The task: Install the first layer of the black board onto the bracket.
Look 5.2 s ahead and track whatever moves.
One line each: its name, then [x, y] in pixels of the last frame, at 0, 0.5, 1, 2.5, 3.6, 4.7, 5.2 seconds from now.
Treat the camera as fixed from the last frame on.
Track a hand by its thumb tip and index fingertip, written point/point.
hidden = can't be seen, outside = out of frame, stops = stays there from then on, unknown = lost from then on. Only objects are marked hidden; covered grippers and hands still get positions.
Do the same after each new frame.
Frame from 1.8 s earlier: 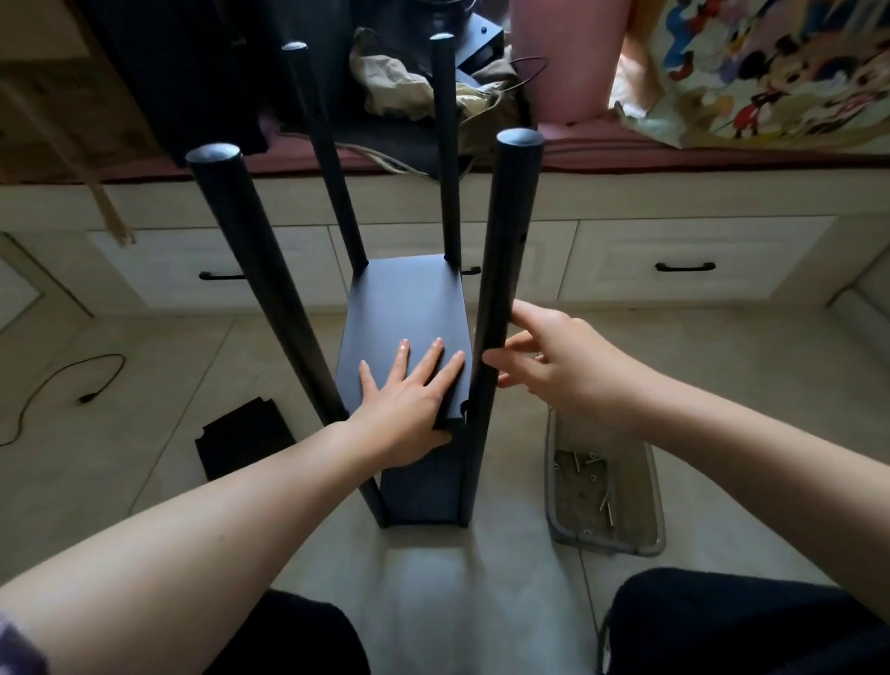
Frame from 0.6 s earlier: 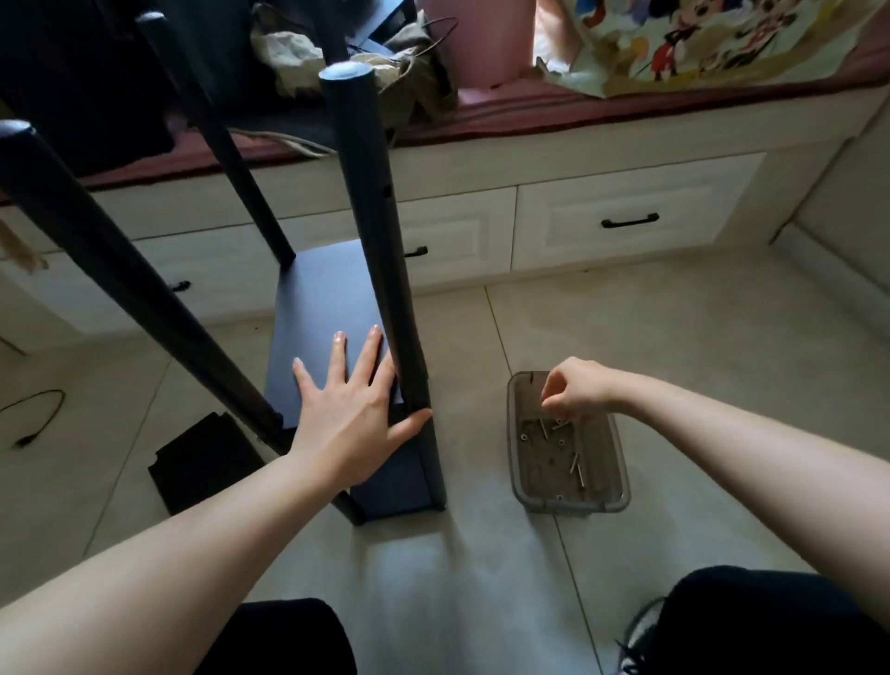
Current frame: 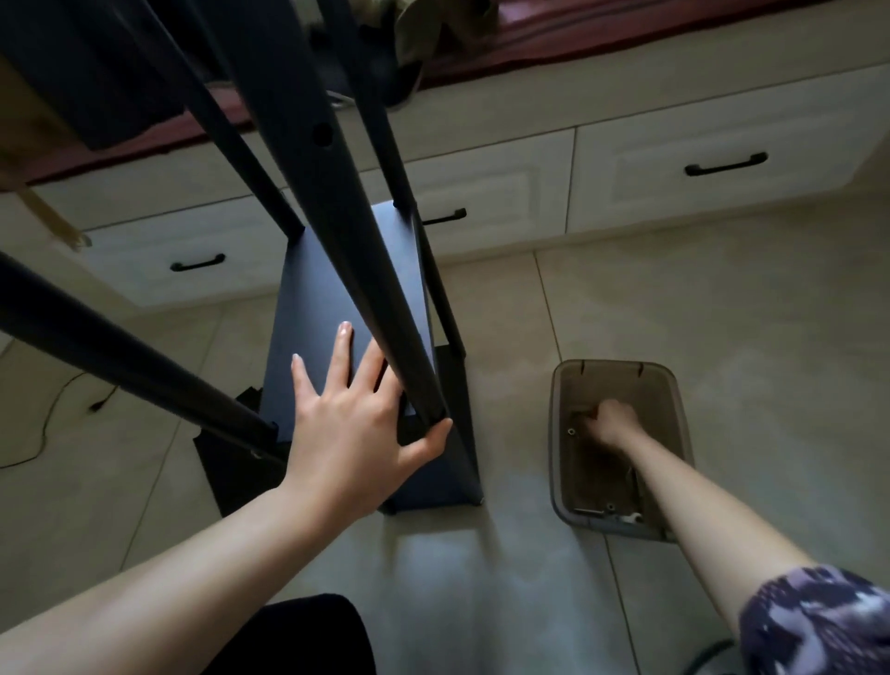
silver bolt: hidden hidden [563, 408] [469, 415] [454, 401] stops
left hand: [448, 417]/[414, 332] [449, 419]/[413, 330] [460, 410]/[423, 315] [448, 409]/[424, 333] [413, 406]/[419, 324] [421, 387]/[430, 385] [427, 391]/[426, 396]
right hand: [587, 421]/[594, 428] [596, 427]/[594, 430] [569, 418]/[559, 388] [478, 424]/[476, 439] [450, 397]/[451, 418] [461, 415]/[463, 417] [455, 404]/[465, 424]

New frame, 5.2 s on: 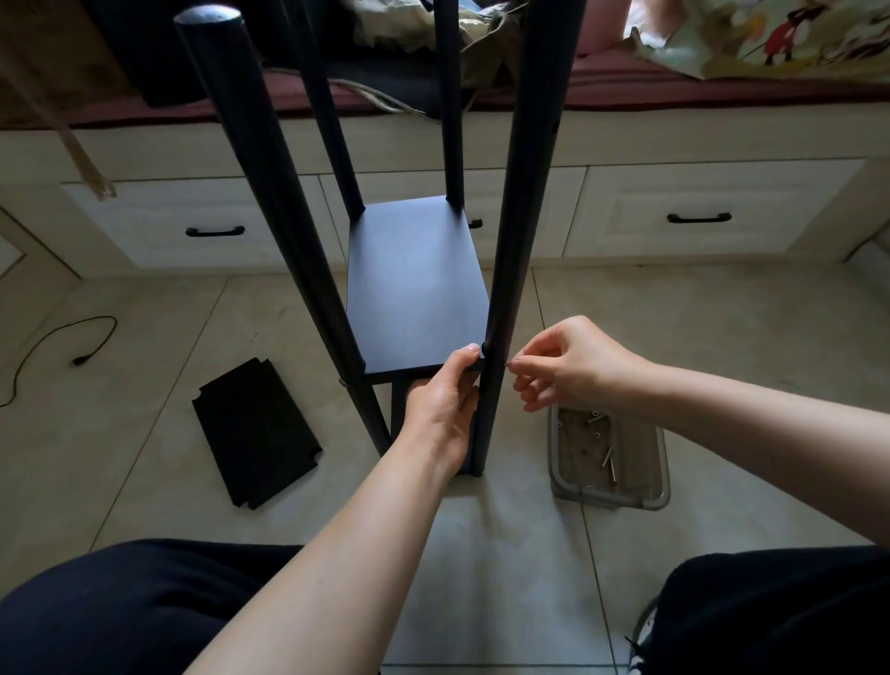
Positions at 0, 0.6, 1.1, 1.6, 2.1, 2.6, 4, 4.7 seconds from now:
black four-post shelf frame: [416, 288] [416, 287] [415, 287] [415, 287] [413, 289] [412, 285] [412, 290] [435, 286]
silver bolt: [509, 365] [507, 362] [507, 364] hidden hidden hidden hidden [484, 369]
left hand: [485, 351]/[489, 353] [483, 353]/[489, 353] [483, 352]/[492, 354] [482, 352]/[490, 353] [476, 353]/[486, 358] [490, 390]/[459, 331] [488, 360]/[449, 331] [487, 361]/[458, 330]
right hand: [506, 364]/[513, 381] [506, 367]/[511, 372] [508, 368]/[513, 372] [504, 363]/[506, 356] [499, 367]/[477, 280] [501, 368]/[481, 305] [594, 411]/[589, 417] [563, 421]/[559, 423]

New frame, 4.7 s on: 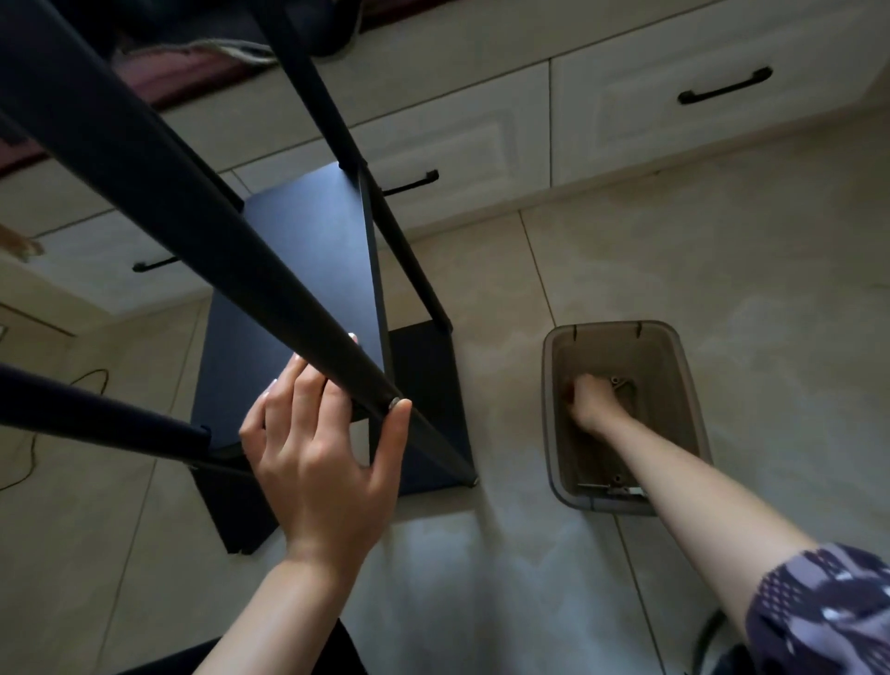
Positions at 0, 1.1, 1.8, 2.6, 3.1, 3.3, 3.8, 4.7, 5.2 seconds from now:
black four-post shelf frame: [292, 306] [266, 318] [212, 317] [62, 369] [148, 429] [167, 435] [194, 444] [195, 441] [201, 435]
silver bolt: [395, 402] hidden hidden [110, 441] [178, 498] [200, 504] [225, 514] [218, 521] hidden
left hand: [392, 393]/[351, 355] [397, 401]/[365, 360] [335, 399]/[305, 344] [87, 454]/[93, 386] [179, 508]/[164, 462] [201, 514]/[184, 475] [227, 521]/[212, 485] [229, 513]/[192, 519] [226, 519]/[227, 454]
right hand: [574, 399]/[570, 400] [520, 363]/[524, 363] [346, 372]/[355, 383] [197, 401]/[209, 413] [228, 433]/[237, 444] [244, 438]/[253, 450] [265, 448]/[274, 458] [268, 456]/[278, 464] [276, 460]/[286, 465]

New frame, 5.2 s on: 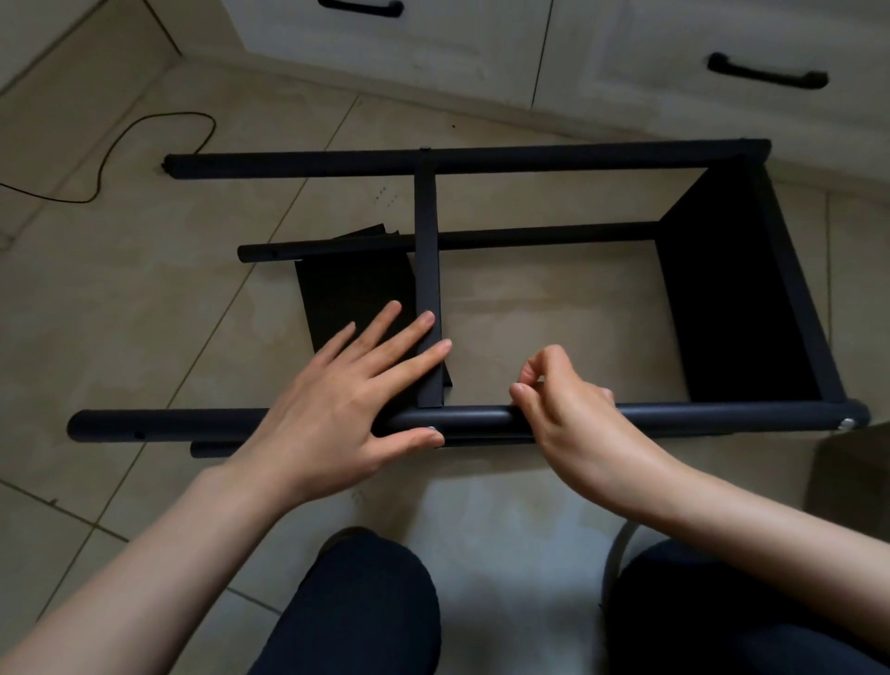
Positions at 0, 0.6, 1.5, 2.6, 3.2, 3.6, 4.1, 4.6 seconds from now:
right hand: [513, 376]/[524, 390] [497, 364]/[488, 371] [456, 378]/[449, 385] [433, 402]/[432, 414] [430, 403]/[430, 415] [436, 397]/[433, 404] [427, 403]/[431, 415] [436, 402]/[426, 416]

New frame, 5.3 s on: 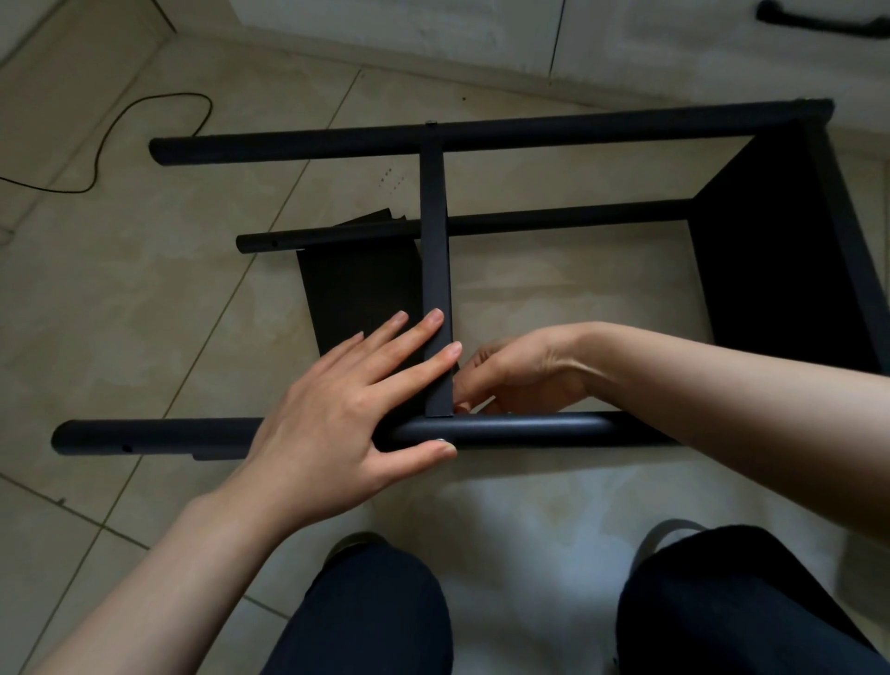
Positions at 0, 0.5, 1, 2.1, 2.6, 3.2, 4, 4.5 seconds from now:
right hand: [447, 409]/[433, 419] [444, 406]/[435, 421] [445, 409]/[449, 424] [452, 406]/[445, 416] [448, 404]/[443, 416] [441, 405]/[447, 416] [439, 404]/[455, 417] [448, 404]/[445, 416]

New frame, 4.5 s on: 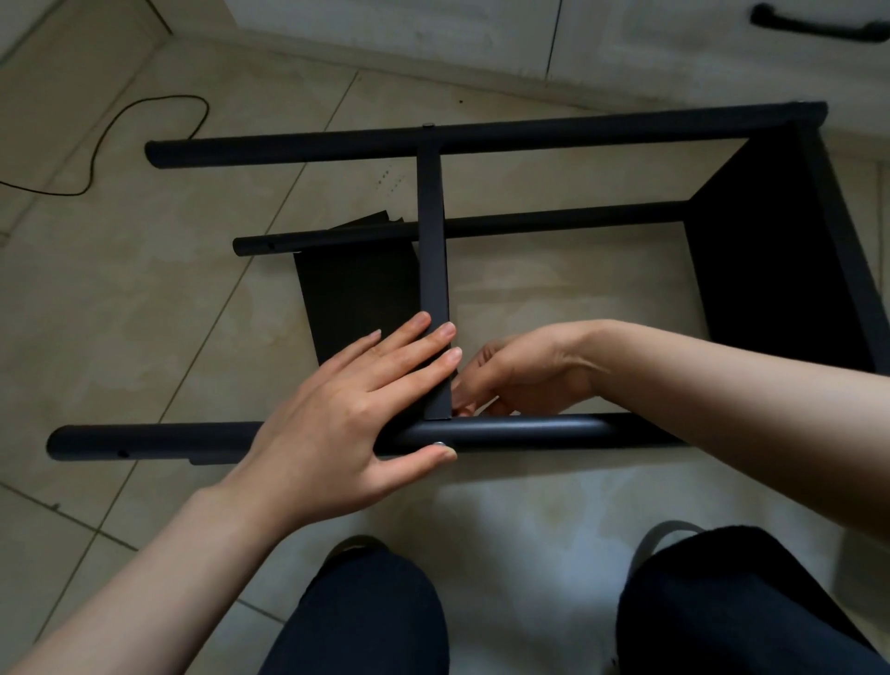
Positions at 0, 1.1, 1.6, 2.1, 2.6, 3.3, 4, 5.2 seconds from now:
black four-post shelf frame: [434, 285] [433, 286] [434, 286] [435, 285] [436, 285] [436, 283] [438, 290] [439, 313]
silver bolt: [439, 444] [439, 443] [440, 444] [440, 445] [439, 447] [441, 448] [439, 450] [536, 439]
left hand: [451, 446]/[455, 341] [453, 445]/[455, 342] [452, 443]/[454, 340] [453, 447]/[455, 343] [453, 447]/[455, 344] [450, 449]/[452, 362] [329, 422]/[347, 411] unknown
right hand: [446, 407]/[442, 419] [438, 405]/[458, 421] [448, 409]/[446, 419] [443, 409]/[441, 421] [439, 413]/[451, 415] [436, 394]/[444, 413] [461, 435]/[454, 417] [571, 440]/[543, 363]

